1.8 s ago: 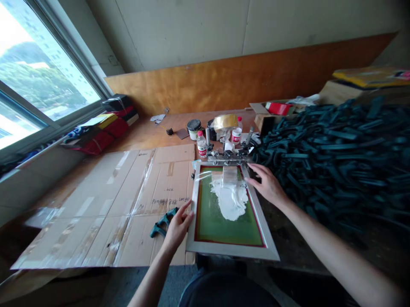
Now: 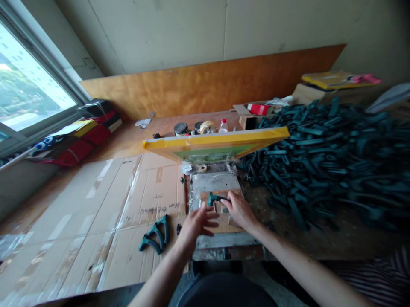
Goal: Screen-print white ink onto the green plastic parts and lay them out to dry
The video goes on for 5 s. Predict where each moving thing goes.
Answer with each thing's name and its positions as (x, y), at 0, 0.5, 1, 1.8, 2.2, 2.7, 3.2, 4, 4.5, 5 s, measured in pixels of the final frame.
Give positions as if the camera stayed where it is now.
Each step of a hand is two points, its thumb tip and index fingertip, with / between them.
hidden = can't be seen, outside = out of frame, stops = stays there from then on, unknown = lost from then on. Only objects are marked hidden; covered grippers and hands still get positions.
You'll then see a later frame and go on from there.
screen printing frame with green mesh: (215, 148) (215, 148) (215, 148) (219, 201) (216, 208) (216, 208) (218, 210) (220, 149) stops
small squeegee: (218, 176) (218, 176) (218, 176) (218, 176) (215, 183) (220, 205) (217, 174) hidden hidden hidden
green plastic handle part: (218, 200) (142, 259) (145, 253) stops
green plastic handle part: hidden hidden (248, 190) hidden hidden hidden hidden (191, 228) (141, 271) (140, 265)
left hand: (202, 198)/(209, 202) (149, 249)/(153, 256) (153, 240)/(152, 260) (166, 194)/(176, 194) (185, 217)/(182, 211) (184, 218)/(183, 213) (177, 209)/(179, 204) (195, 224)/(200, 227) (142, 260)/(153, 266) (145, 257)/(147, 267)
right hand: (223, 204)/(225, 206) (276, 194)/(275, 194) (246, 195)/(244, 190) unknown

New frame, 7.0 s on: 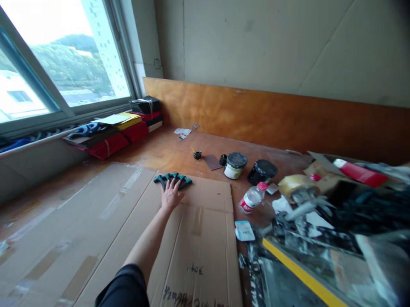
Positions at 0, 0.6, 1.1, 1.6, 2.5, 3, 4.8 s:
screen printing frame with green mesh: (346, 277) outside outside outside outside outside hidden
small squeegee: (384, 263) (384, 263) (384, 263) outside hidden hidden hidden
green plastic handle part: (186, 182) (193, 192) stops
green plastic handle part: (179, 179) (185, 190) stops
green plastic handle part: (174, 178) (179, 190) stops
green plastic handle part: (167, 179) (172, 190) stops
green plastic handle part: (160, 181) (165, 192) stops
left hand: (183, 193)/(180, 182) outside outside outside outside unknown

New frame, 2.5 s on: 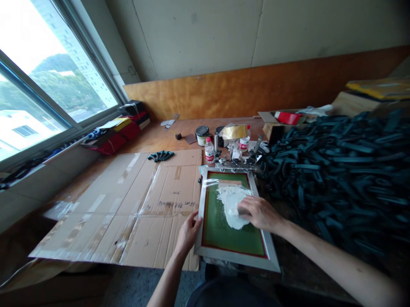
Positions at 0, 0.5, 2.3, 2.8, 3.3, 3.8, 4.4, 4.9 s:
screen printing frame with green mesh: (233, 216) (246, 164) hidden (232, 214) (234, 217) (244, 153) stops
small squeegee: (242, 211) (238, 151) (237, 187) (246, 213) (235, 187) hidden hidden hidden
green plastic handle part: hidden hidden hidden hidden hidden (241, 211) (205, 220) (174, 227)
left hand: (201, 217)/(199, 212) (185, 162)/(197, 165) unknown
right hand: (241, 213)/(237, 210) (257, 194)/(262, 197) (243, 189)/(243, 178) (248, 217)/(247, 221) (236, 191)/(229, 176) (248, 210)/(254, 211) (299, 229)/(290, 227) (256, 216)/(240, 211)

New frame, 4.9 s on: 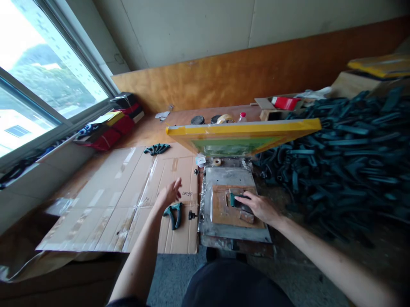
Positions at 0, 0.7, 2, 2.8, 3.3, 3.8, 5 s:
screen printing frame with green mesh: (236, 138) (227, 201) (241, 161) (241, 138) (241, 138) (232, 201) hidden
small squeegee: hidden (227, 177) (228, 145) (228, 145) (228, 145) (228, 145) (230, 165)
green plastic handle part: (238, 200) hidden (236, 199) (154, 226) (162, 219) stops
left hand: (179, 179)/(182, 185) (197, 208)/(194, 198) (177, 155)/(189, 157) (162, 218)/(166, 228) (176, 167)/(181, 169) (187, 195)/(194, 196) unknown
right hand: (251, 202)/(235, 198) (232, 180)/(232, 173) (249, 178)/(255, 180) (286, 187)/(285, 192) (255, 192)/(247, 187) (259, 183)/(253, 180) (237, 166)/(234, 153)

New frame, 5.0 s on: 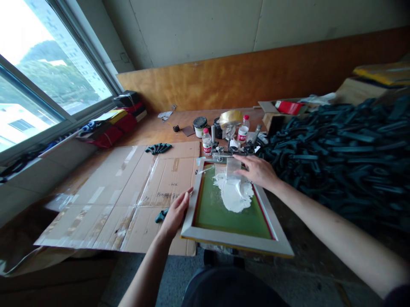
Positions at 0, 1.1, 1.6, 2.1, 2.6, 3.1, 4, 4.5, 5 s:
screen printing frame with green mesh: hidden (239, 142) (239, 142) (234, 201) (228, 203) (229, 205) (241, 141) stops
small squeegee: (233, 168) hidden hidden (234, 164) (232, 199) (237, 210) hidden hidden hidden
green plastic handle part: hidden (269, 172) (242, 199) hidden hidden hidden (235, 197) (152, 233) (151, 237)
right hand: (240, 168)/(237, 156) (272, 174)/(272, 167) (248, 196)/(245, 194) unknown

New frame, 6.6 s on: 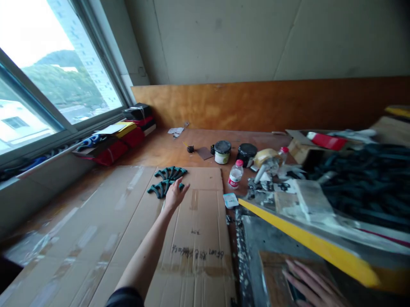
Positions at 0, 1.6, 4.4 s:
screen printing frame with green mesh: (327, 232) (285, 285) (294, 290)
small squeegee: (313, 198) outside (296, 244)
green plastic handle part: (179, 187) (194, 204) (194, 204)
green plastic handle part: (172, 185) (187, 204) (187, 204)
green plastic handle part: (165, 187) (181, 206) (181, 206)
green plastic handle part: (159, 188) (175, 207) (175, 207)
green plastic handle part: (153, 191) (168, 210) (168, 210)
green plastic handle part: (297, 288) hidden outside
left hand: (189, 185)/(184, 178) (249, 297)/(233, 270) outside/(235, 270)
right hand: (301, 302)/(287, 277) outside (324, 252)/(320, 228)

